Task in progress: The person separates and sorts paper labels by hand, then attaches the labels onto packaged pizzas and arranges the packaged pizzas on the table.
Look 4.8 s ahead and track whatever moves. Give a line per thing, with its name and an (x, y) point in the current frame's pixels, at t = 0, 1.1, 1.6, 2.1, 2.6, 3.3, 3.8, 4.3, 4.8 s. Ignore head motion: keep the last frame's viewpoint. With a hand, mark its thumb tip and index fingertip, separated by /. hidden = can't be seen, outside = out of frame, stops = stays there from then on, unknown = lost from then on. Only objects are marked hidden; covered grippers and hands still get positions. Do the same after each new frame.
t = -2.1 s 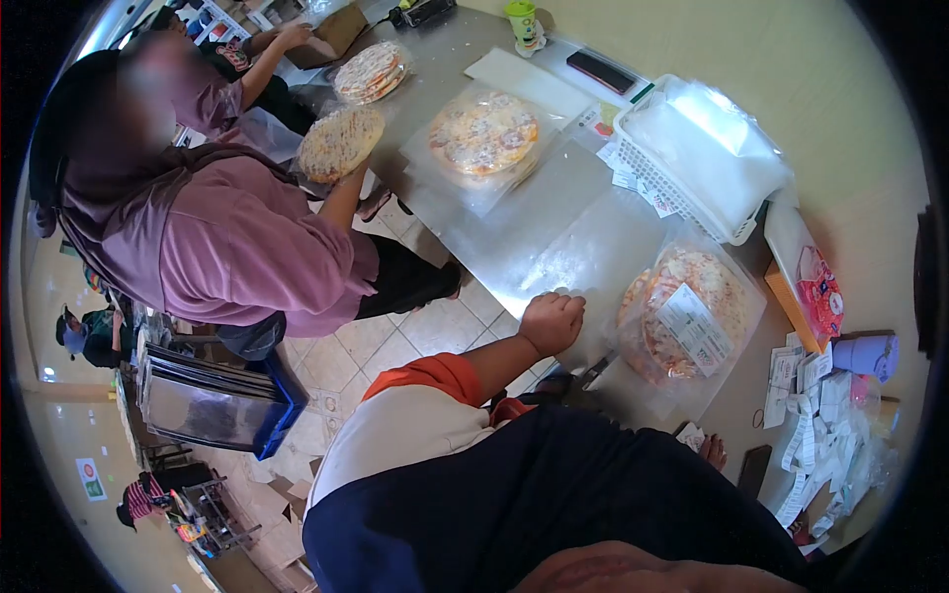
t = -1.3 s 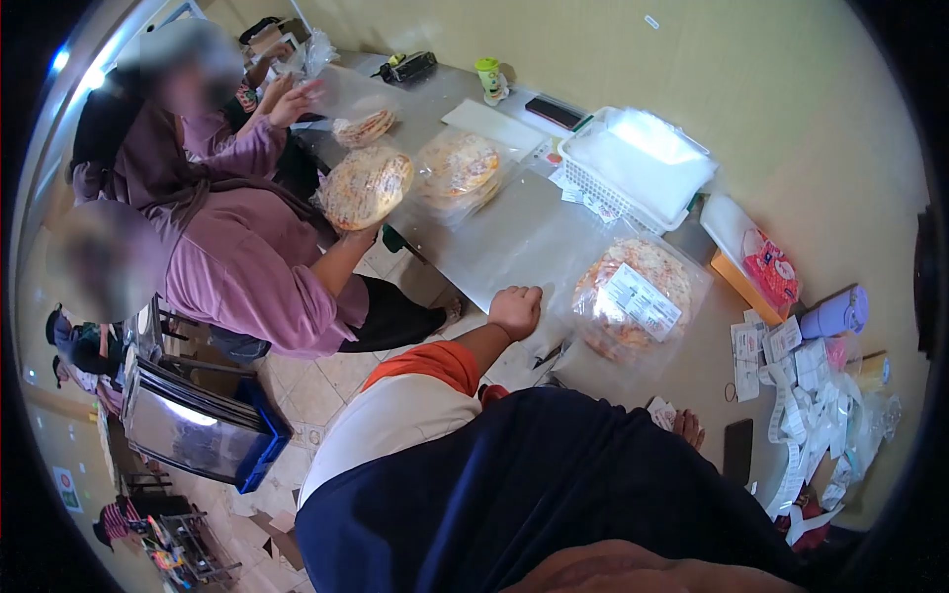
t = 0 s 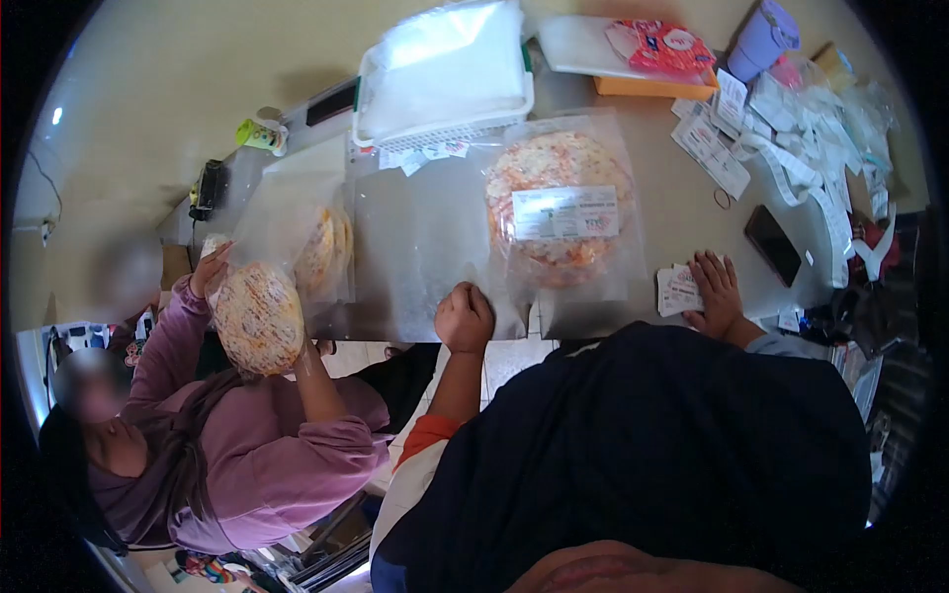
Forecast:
white printed paper label: (679, 289) (686, 285) (711, 270) (715, 283) (727, 262) (766, 244) (753, 236) stops
white pepperoni paper label: hidden hidden hidden hidden hidden (744, 102) (744, 102) (717, 106) (722, 107)
left hand: (474, 290)/(470, 288) (683, 318)/(690, 303) (699, 296)/(717, 256) (691, 297)/(705, 274) (707, 286)/(716, 260) (760, 266)/(766, 233) (707, 269)/(703, 238) stops
right hand: (687, 314)/(694, 262) (695, 303)/(702, 261) (704, 294)/(714, 249) (735, 276)/(735, 233) (776, 263)/(794, 236) (778, 261)/(800, 234) (782, 220)/(795, 189) (720, 85)/(717, 74) (729, 88)/(726, 74)

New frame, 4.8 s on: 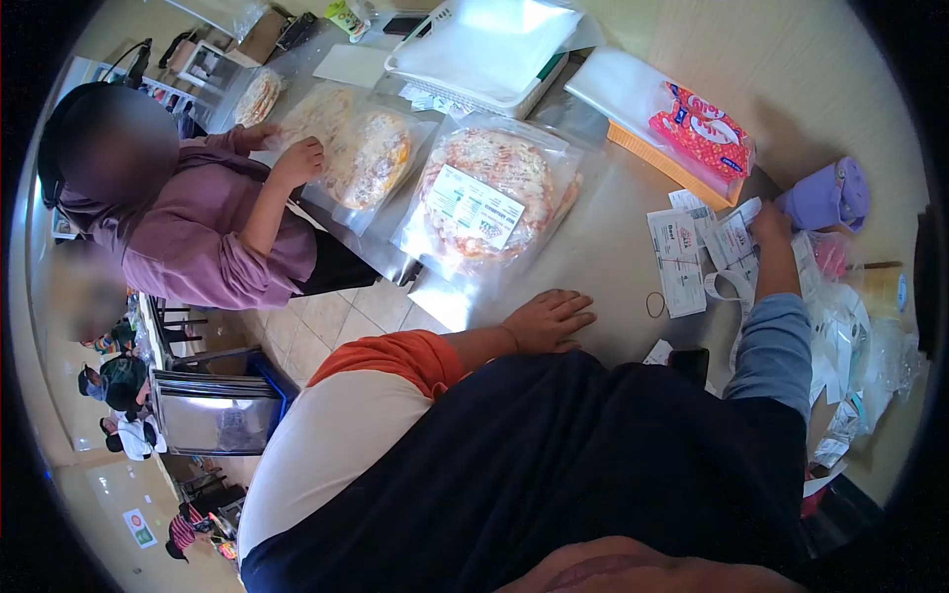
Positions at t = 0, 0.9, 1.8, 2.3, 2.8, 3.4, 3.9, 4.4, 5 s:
white pepperoni paper label: (735, 233) (722, 252) (591, 297) (613, 285) (655, 266) (658, 273) (669, 275) (663, 295) (649, 313)
left hand: (577, 344)/(592, 317) (573, 338)/(586, 306) (564, 322)/(567, 312) stops
right hand: (757, 222)/(765, 208) (765, 278)/(770, 265) (586, 325)/(591, 316) (632, 286)/(625, 283) (673, 269)/(670, 260) (683, 277)/(691, 270) (702, 279)/(706, 266) (687, 291)/(684, 281) (667, 307)/(663, 298)

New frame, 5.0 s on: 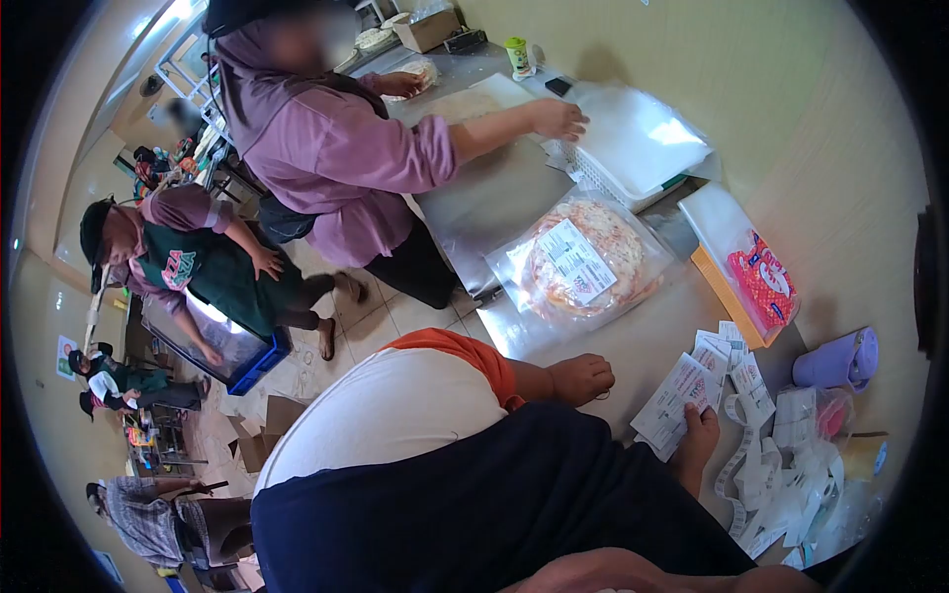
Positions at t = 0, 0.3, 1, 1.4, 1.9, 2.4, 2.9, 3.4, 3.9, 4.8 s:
white pepperoni paper label: (676, 403) (666, 405) (645, 408) (641, 412) (623, 408) (619, 415) (621, 417) (620, 411) (627, 517) (587, 460)
white printed pizza label: hidden hidden hidden hidden hidden hidden hidden (590, 438) (575, 544) (562, 519)
bagged yellow cheese pizza: (463, 108) (463, 108) (463, 108) (463, 108) (463, 108) (463, 108) (461, 120) (418, 126) (586, 400) (625, 392)
left hand: (602, 392)/(605, 385) (599, 387)/(606, 384) (601, 390)/(604, 383) (600, 392)/(603, 384) (517, 278)/(529, 268) (425, 155)/(428, 132) (408, 135)/(418, 119) (404, 51)/(414, 45) (627, 355)/(645, 359) (574, 438)/(571, 434)
right hand: (692, 404)/(690, 397) (680, 406)/(679, 398) (657, 419)/(663, 418) (647, 424)/(653, 422) (631, 418)/(636, 422) (630, 420)/(636, 425) (632, 420)/(640, 423) (632, 421)/(641, 424) (629, 534)/(632, 527) (586, 512)/(586, 500)

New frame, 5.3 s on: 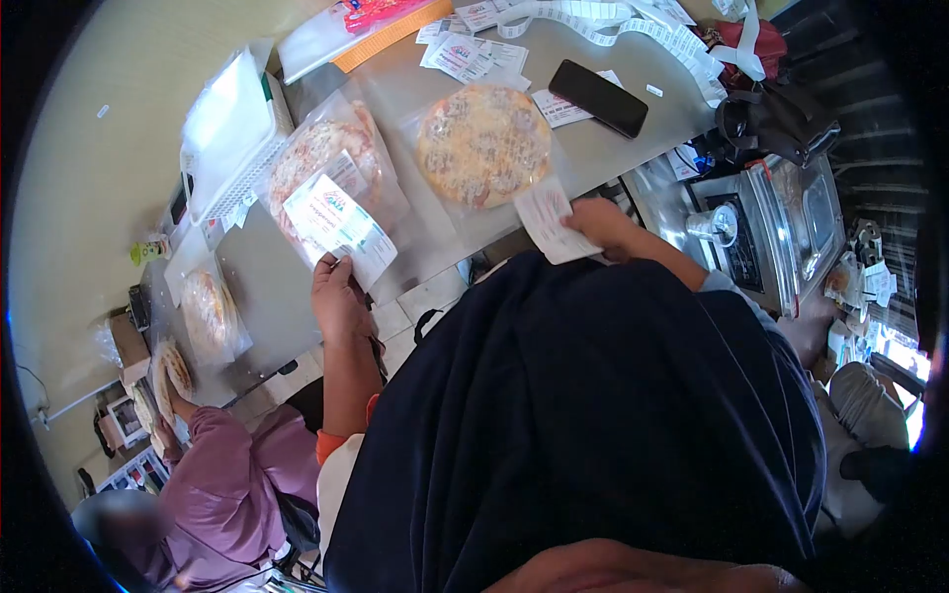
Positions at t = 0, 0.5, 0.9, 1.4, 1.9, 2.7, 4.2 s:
white pepperoni paper label: (346, 231) (348, 248) (355, 245) (358, 230) (443, 185) (565, 161) (644, 191)
white printed pizza label: (555, 219) (492, 156) (488, 153) (470, 140) (470, 140) (470, 140) hidden
bagged yellow cheese pizza: (209, 311) (209, 311) (209, 311) (209, 311) (209, 311) hidden (473, 137)
left hand: (343, 256)/(342, 245) (344, 274)/(343, 264) (350, 269)/(348, 261) (352, 257)/(351, 248) (422, 223)/(422, 216) (250, 349)/(253, 356) (558, 169)/(553, 140)
right hand: (565, 225)/(570, 223) (510, 148)/(508, 154) (513, 156)/(508, 158) (516, 190)/(515, 186) (443, 203)/(439, 195) (566, 179)/(562, 171) (647, 203)/(635, 197)

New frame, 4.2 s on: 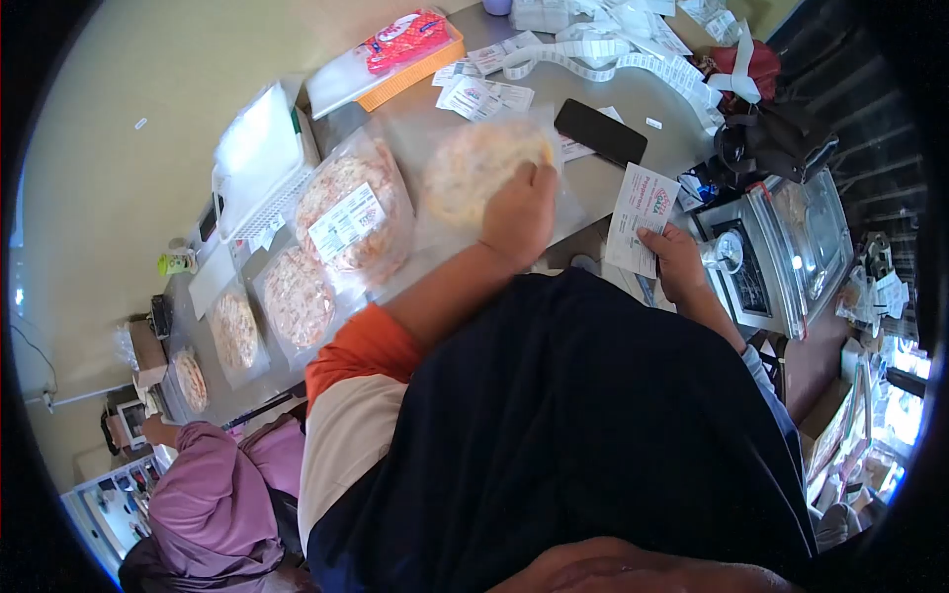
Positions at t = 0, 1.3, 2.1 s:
white pepperoni paper label: (641, 219) (524, 232) (516, 196)
left hand: (554, 200)/(548, 173) (487, 252)/(484, 246) (464, 271)/(455, 267)
right hand: (642, 230)/(632, 225) (532, 236)/(533, 234) (522, 225)/(521, 238)

